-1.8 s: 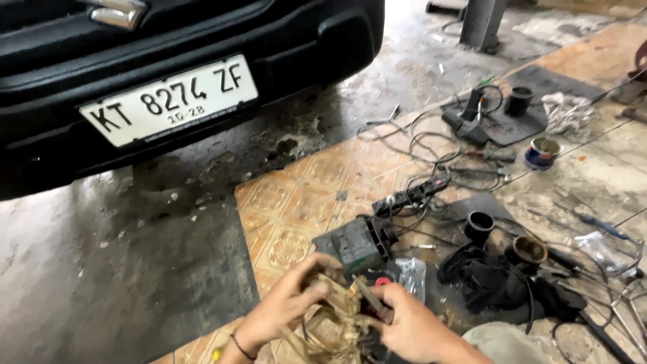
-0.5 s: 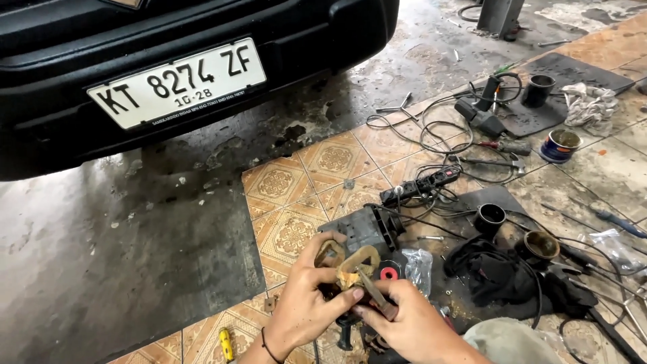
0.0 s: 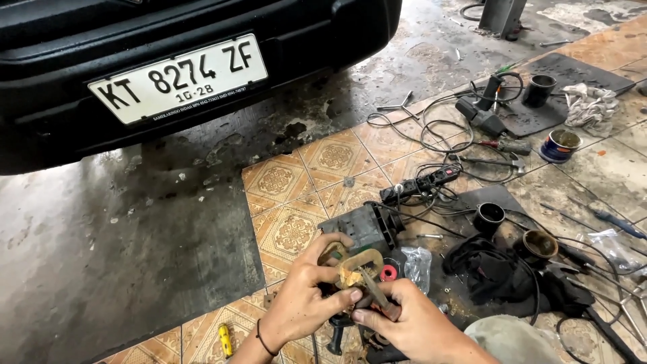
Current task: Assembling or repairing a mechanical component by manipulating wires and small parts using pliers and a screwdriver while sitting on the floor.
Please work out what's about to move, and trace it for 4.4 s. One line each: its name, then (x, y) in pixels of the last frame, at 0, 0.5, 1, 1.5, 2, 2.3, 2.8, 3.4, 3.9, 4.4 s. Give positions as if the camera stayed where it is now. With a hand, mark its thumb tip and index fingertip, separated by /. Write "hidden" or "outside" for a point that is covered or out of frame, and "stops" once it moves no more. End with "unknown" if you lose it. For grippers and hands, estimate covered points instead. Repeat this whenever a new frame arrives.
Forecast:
orange-handled long-nose pliers: (384, 302) (381, 290) (380, 289) (383, 296) (390, 314) (392, 321) (393, 297) (388, 293) (381, 307) (384, 295)
component with tan wire coils and black end: (349, 273) (337, 256) (335, 255) (341, 261) (347, 281) (353, 289) (337, 263) (347, 266) (345, 271) (336, 260)
left hand: (358, 296)/(342, 301) (358, 273)/(334, 277) (352, 273)/(330, 275) (360, 285)/(343, 279) (357, 310)/(361, 295) (358, 320)/(361, 307) (356, 285)/(336, 280) (368, 284)/(341, 278) (361, 296)/(338, 299) (356, 282)/(336, 264)
right hand: (361, 318)/(365, 306) (376, 307)/(367, 270) (373, 300)/(365, 277) (366, 306)/(371, 313) (374, 341)/(382, 337) (383, 359)/(392, 355) (397, 318)/(396, 314) (372, 301)/(375, 308) (370, 324)/(371, 322) (374, 308)/(367, 307)

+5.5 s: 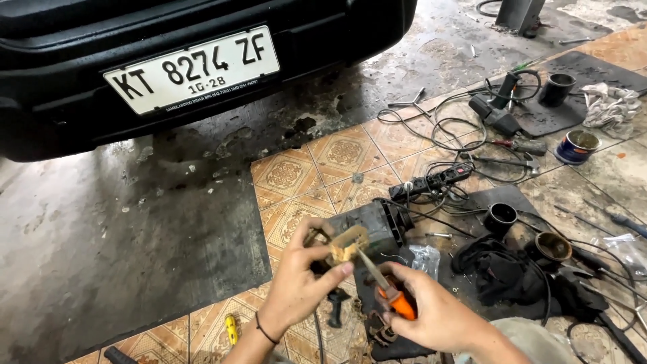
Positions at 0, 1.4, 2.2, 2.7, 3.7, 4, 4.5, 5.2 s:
orange-handled long-nose pliers: (388, 290) (397, 291) (405, 267) (401, 265) (381, 287) (373, 286) (376, 297) (404, 319)
component with tan wire coils and black end: (339, 249) (340, 266) (369, 241) (377, 240) (332, 254) (329, 251) (308, 244) (349, 302)
left hand: (354, 267)/(349, 263) (356, 284)/(322, 292) (367, 264)/(350, 232) (378, 272)/(368, 241) (336, 237)/(325, 248) (321, 224)/(319, 243) (298, 217)/(298, 228) (358, 271)/(346, 284)
right hand: (390, 319)/(379, 283) (408, 309)/(388, 275) (393, 278)/(394, 286) (395, 281)/(392, 285) (369, 303)/(374, 312) (360, 297)/(358, 301) (374, 313)/(367, 310) (414, 341)/(397, 338)

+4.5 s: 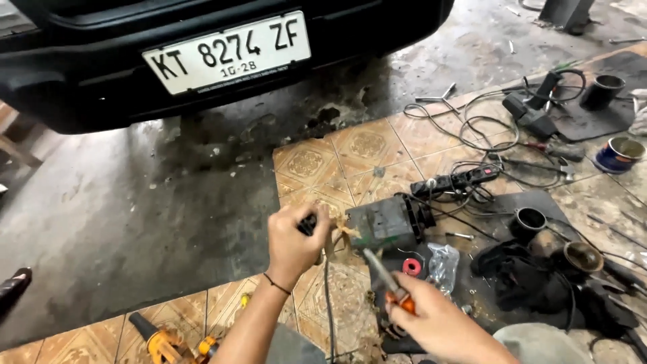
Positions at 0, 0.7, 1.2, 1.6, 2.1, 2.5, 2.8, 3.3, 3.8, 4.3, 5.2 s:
orange-handled long-nose pliers: (396, 292) (424, 317) (409, 303) (408, 301) (424, 304) (404, 303) (401, 303) (413, 308) (429, 302) (424, 308) (417, 300)
component with tan wire coils and black end: (332, 235) (370, 295) (365, 270) (363, 269) (371, 287) (382, 286) (377, 280) (370, 270) (374, 278) (375, 281) (365, 262)
left hand: (323, 207)/(322, 218) (381, 265)/(368, 276) (363, 239)/(363, 248) (362, 240)/(365, 238) (375, 254)/(375, 266) (380, 263)/(378, 266) (391, 258)/(384, 269) (374, 241)/(368, 257) (381, 245)/(375, 259) (377, 251)/(367, 264) (360, 230)/(360, 245)
right hand: (393, 308)/(386, 304) (433, 340)/(415, 335) (392, 311)/(401, 318) (395, 309)/(401, 317) (418, 324)/(413, 312) (417, 316)/(418, 312) (397, 310)/(397, 308) (425, 327)/(419, 321) (454, 329)/(419, 319) (425, 330)/(423, 333) (402, 313)/(411, 326)

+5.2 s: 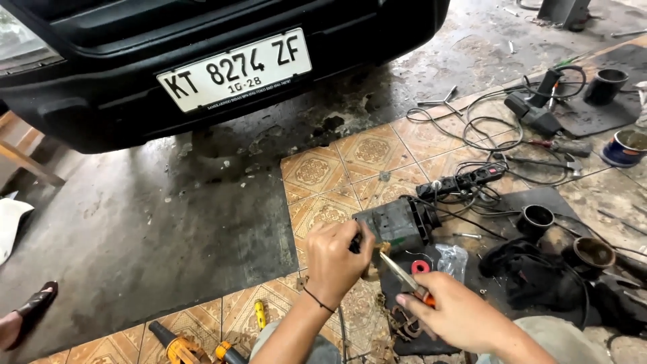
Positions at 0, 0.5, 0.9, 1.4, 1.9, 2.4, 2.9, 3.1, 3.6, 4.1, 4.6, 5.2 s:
orange-handled long-nose pliers: (418, 289) (423, 293) (433, 303) (433, 301) (435, 326) (431, 321) (418, 297) (416, 292) (414, 302) (408, 305) (410, 302) (419, 318)
component with tan wire coils and black end: (368, 253) (373, 263) (374, 276) (376, 277) (373, 291) (369, 291) (366, 272) (365, 266) (362, 260) (365, 256) (364, 253) (373, 281)
left hand: (363, 224)/(364, 237) (375, 234)/(362, 251) (379, 244)/(372, 255) (385, 248)/(371, 261) (391, 272)/(363, 282) (384, 269)/(368, 280) (368, 241)/(364, 250) (364, 232)/(361, 247) (364, 232)/(357, 251) (360, 232)/(352, 254) (362, 231)/(353, 249) (379, 255)/(362, 271)
right hand: (404, 301)/(413, 313) (428, 314)/(401, 306) (447, 323)/(424, 319) (442, 320)/(423, 324) (447, 342)/(443, 343) (436, 337)/(452, 344) (422, 311)/(421, 310) (414, 302)/(418, 300) (409, 312)/(409, 309) (408, 321)/(408, 310) (401, 317)/(409, 317) (419, 334)/(404, 343)

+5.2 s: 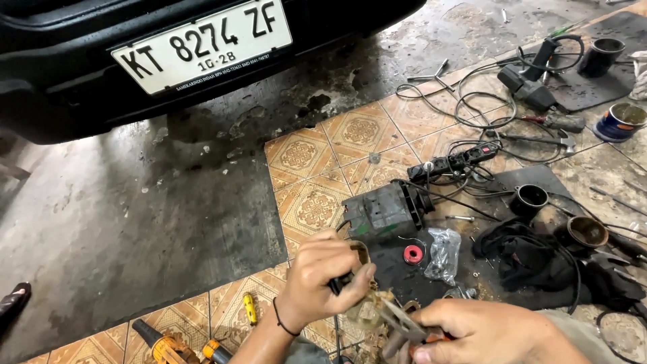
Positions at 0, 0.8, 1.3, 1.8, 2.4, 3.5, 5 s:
orange-handled long-nose pliers: (417, 332) (405, 308) (394, 271) (402, 335) outside outside outside
component with tan wire coils and black end: (364, 297) (366, 284) (364, 247) (371, 283) (327, 291) outside (367, 272)
left hand: (370, 266)/(352, 286) (363, 240)/(353, 264) (362, 225)/(352, 227) (363, 253)/(355, 256) (304, 263)/(306, 258) outside (309, 239)/(320, 252)
right hand: (417, 352)/(401, 360) (389, 324)/(400, 332) (388, 291)/(396, 293) (390, 336)/(395, 343) outside outside outside

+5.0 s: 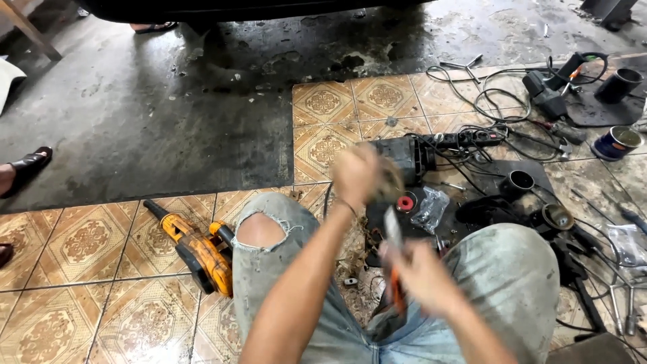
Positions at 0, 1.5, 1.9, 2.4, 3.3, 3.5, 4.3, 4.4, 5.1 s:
orange-handled long-nose pliers: (395, 254) (407, 247) (402, 242) (382, 267) (450, 282) (448, 279) (456, 268) (452, 264) (439, 269)
component with tan wire coils and black end: (384, 178) (385, 212) (390, 209) (360, 159) (392, 246) (394, 247) (394, 255) (395, 254) (389, 228)
left hand: (347, 139)/(350, 155) (389, 168)/(384, 193) (383, 158)/(382, 188) (339, 130)/(341, 148) (415, 194)/(391, 216) (421, 200)/(397, 219) (432, 211)/(415, 223) (432, 205)/(414, 220) (406, 173)/(391, 203)
right hand: (380, 260)/(382, 281) (398, 250)/(381, 264) (387, 238)/(389, 261) (373, 278)/(370, 287) (450, 298)/(456, 315) (449, 295)/(460, 310) (463, 282)/(491, 289) (455, 278)/(475, 287) (432, 282)/(455, 298)

